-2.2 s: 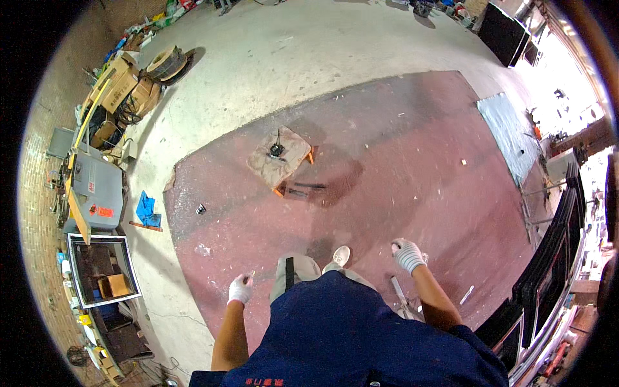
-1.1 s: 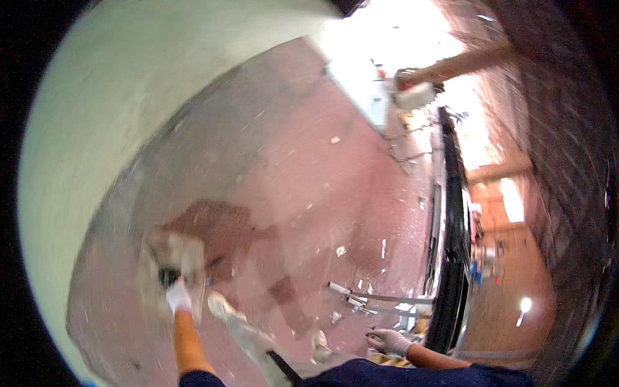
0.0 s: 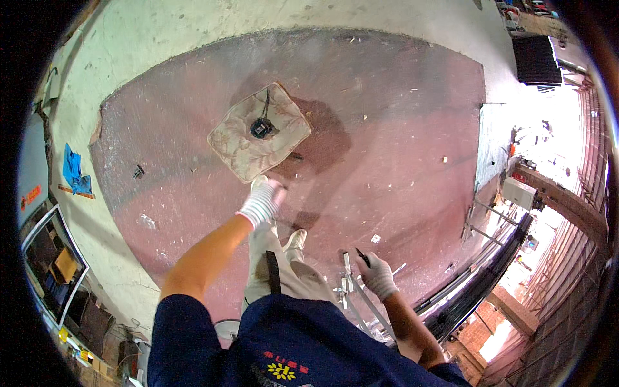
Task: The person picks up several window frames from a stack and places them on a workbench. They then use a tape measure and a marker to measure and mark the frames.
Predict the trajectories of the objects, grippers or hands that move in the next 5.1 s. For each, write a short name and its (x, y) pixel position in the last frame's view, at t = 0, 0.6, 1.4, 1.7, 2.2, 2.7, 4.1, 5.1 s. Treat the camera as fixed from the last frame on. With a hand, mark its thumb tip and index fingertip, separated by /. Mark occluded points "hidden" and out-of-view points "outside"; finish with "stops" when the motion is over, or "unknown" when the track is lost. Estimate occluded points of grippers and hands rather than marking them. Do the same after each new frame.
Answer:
black tape measure with green blade: (261, 128) (263, 130) (365, 284) (398, 293) (424, 319) (449, 330) (437, 342) (443, 313)
black marker pen: (363, 257) (373, 264) (333, 275) (377, 270) (389, 303) (353, 360) (321, 370) (305, 384)
left hand: (284, 193)/(282, 192) (266, 144)/(253, 119) (362, 295)/(368, 281) (392, 301)/(400, 290) (416, 307)/(415, 304) (438, 321)/(440, 316) (429, 347)/(433, 340) (445, 330)/(448, 326)
right hand: (356, 258)/(363, 259) (371, 277)/(375, 265) (365, 288)/(367, 285) (402, 315)/(414, 310) (417, 340)/(419, 340) (387, 374)/(381, 377) (354, 384)/(351, 386) outside

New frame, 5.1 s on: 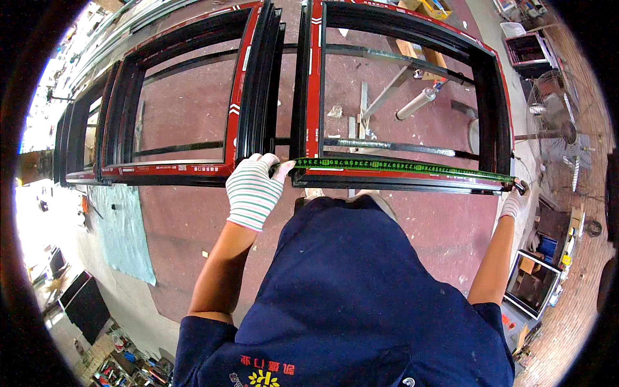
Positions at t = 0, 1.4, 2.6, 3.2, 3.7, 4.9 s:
black tape measure with green blade: (271, 170) (276, 177) (252, 173) (259, 175) (319, 175) (289, 197)
black marker pen: (516, 187) (508, 188) (507, 190) (508, 191) (508, 189) (469, 191)
left hand: (290, 164)/(273, 165) (262, 178)/(262, 171) (275, 190)/(257, 167) (281, 180)/(276, 166) (311, 162)/(289, 161) (310, 157)/(288, 168)
right hand: (516, 178)/(520, 181) (510, 178)/(515, 181) (510, 179)/(514, 180) (511, 181)/(516, 182) (510, 178)/(514, 179) (457, 188)/(459, 177)

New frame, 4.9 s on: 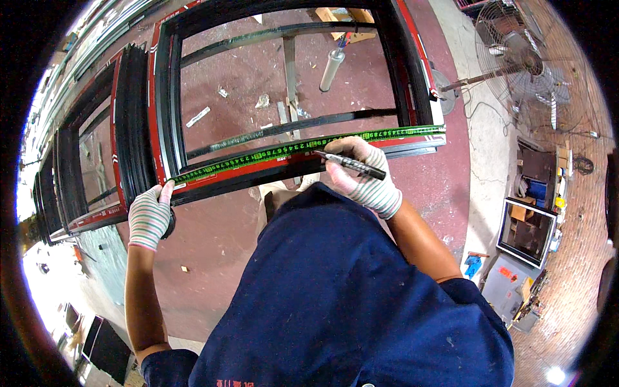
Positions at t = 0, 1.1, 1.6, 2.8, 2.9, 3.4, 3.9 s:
black tape measure with green blade: (164, 221) (168, 220) (167, 220) (321, 175) (360, 179) (460, 154) (455, 136)
black marker pen: (352, 164) (333, 162) (338, 160) (349, 163) (386, 169) (470, 149) (459, 134)
left hand: (168, 181)/(163, 194) (168, 177)/(167, 194) (168, 178)/(167, 195) (231, 123)/(253, 107) (179, 132)/(216, 124) (191, 171)/(216, 181) (188, 166)/(208, 185)
right hand: (330, 165)/(330, 150) (315, 164)/(312, 149) (319, 164)/(316, 151) (318, 192)/(320, 146) (366, 188)/(364, 152) (456, 149)/(462, 140) (446, 136)/(454, 127)

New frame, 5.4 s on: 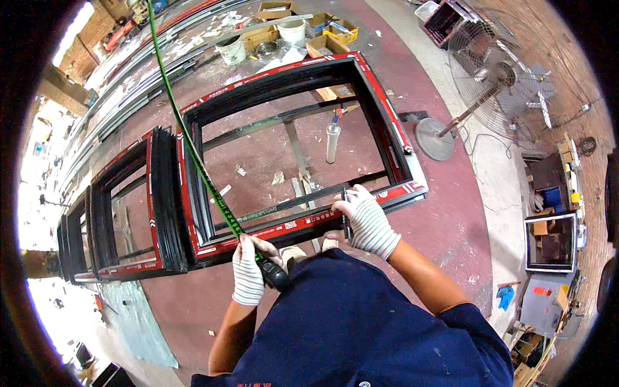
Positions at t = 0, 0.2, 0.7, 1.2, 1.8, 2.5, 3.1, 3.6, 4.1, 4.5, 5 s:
black tape measure with green blade: (275, 276) (268, 283) (265, 274) (247, 297) (229, 283) (230, 252) (227, 286) (224, 304) (203, 287) (199, 283) (210, 267)
black marker pen: (346, 215) (346, 209) (339, 200) (423, 234) (381, 218) (349, 198) (379, 242) (397, 238) (377, 230) (374, 226) (386, 239)
black window frames with red film: (295, 153) (293, 151) (292, 139) (326, 156) (305, 152) (291, 142) stops
left hand: (244, 234)/(262, 247) (240, 246)/(257, 258) (236, 238)/(252, 250) (260, 272)/(262, 284) (252, 272)/(247, 276) (247, 247)/(243, 248) (252, 271)/(247, 278) (237, 288)/(236, 298) (220, 269)/(215, 280) (217, 264)/(211, 274) (224, 257)/(215, 265)
right hand: (331, 228)/(337, 208) (333, 228)/(338, 205) (325, 220)/(333, 195) (415, 217)/(402, 201) (367, 215)/(378, 194) (344, 208)/(349, 183) (364, 230)/(374, 229) (406, 217)/(396, 222) (380, 206)/(375, 219) (378, 206)/(374, 219) (398, 222)/(376, 228)

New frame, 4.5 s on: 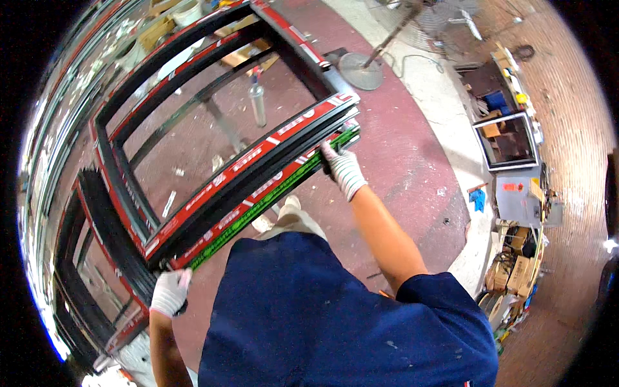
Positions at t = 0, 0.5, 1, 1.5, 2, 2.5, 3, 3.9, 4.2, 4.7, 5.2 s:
black tape measure with green blade: (178, 300) (182, 279) (181, 282) (181, 284) (181, 284) (181, 284) (182, 292) (279, 232) (376, 168) (384, 132) (371, 127)
black marker pen: (326, 164) (344, 171) (278, 175) (277, 175) (275, 176) (275, 174) (316, 173) (309, 209) (397, 145) (391, 118) (373, 119)
left hand: (187, 271)/(187, 285) (191, 260)/(186, 274) (190, 261)/(185, 273) (190, 262)/(185, 275) (190, 262)/(185, 275) (190, 263)/(185, 276) (193, 267)/(188, 277) (159, 240)/(183, 231) (170, 264)/(180, 257) (189, 247)/(202, 244) (181, 250)/(197, 254)
right hand: (322, 142)/(323, 157) (350, 148)/(329, 163) (267, 188)/(265, 181) (265, 189)/(264, 185) (263, 190)/(263, 183) (262, 188)/(263, 183) (300, 172)/(294, 163) (296, 230)/(289, 207) (389, 159)/(389, 149) (383, 132)/(385, 121) (365, 129)/(368, 120)

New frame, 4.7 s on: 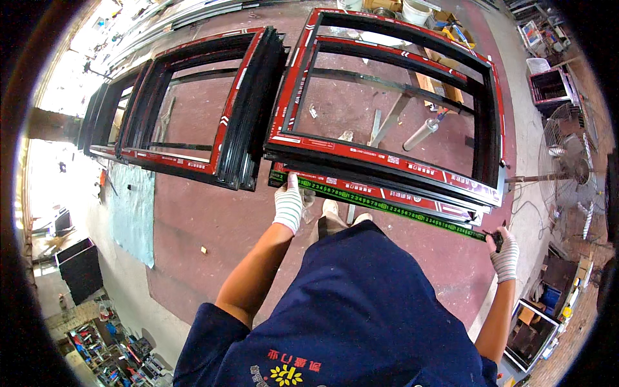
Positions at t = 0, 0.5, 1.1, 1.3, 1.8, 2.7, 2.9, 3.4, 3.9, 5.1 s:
black tape measure with green blade: (496, 240) (488, 228) (490, 240) (483, 248) (477, 271) (477, 260) (438, 240) (213, 271) (181, 281) (129, 160)
black marker pen: (501, 235) (490, 224) (489, 237) (481, 245) (482, 271) (486, 257) (444, 237) (232, 259) (164, 244) (179, 153)
black window frames with red film: (395, 99) (395, 99) (395, 99) (395, 99) (408, 110) (389, 106) stops
left hand: (291, 172)/(300, 180) (280, 166)/(286, 181) (288, 175)/(296, 181) (347, 179)/(350, 189) (377, 176)/(375, 144) (406, 215)/(413, 181) (415, 240)/(426, 222) (190, 242)/(204, 244) (180, 259)/(187, 260) (144, 151)/(143, 154)
right hand: (488, 239)/(496, 233) (480, 226)/(487, 221) (477, 238)/(484, 231) (469, 244)/(478, 237) (472, 264)/(479, 262) (474, 252)/(480, 247) (424, 230)/(432, 221) (216, 259)/(218, 247) (167, 251)/(157, 246) (174, 151)/(174, 146)

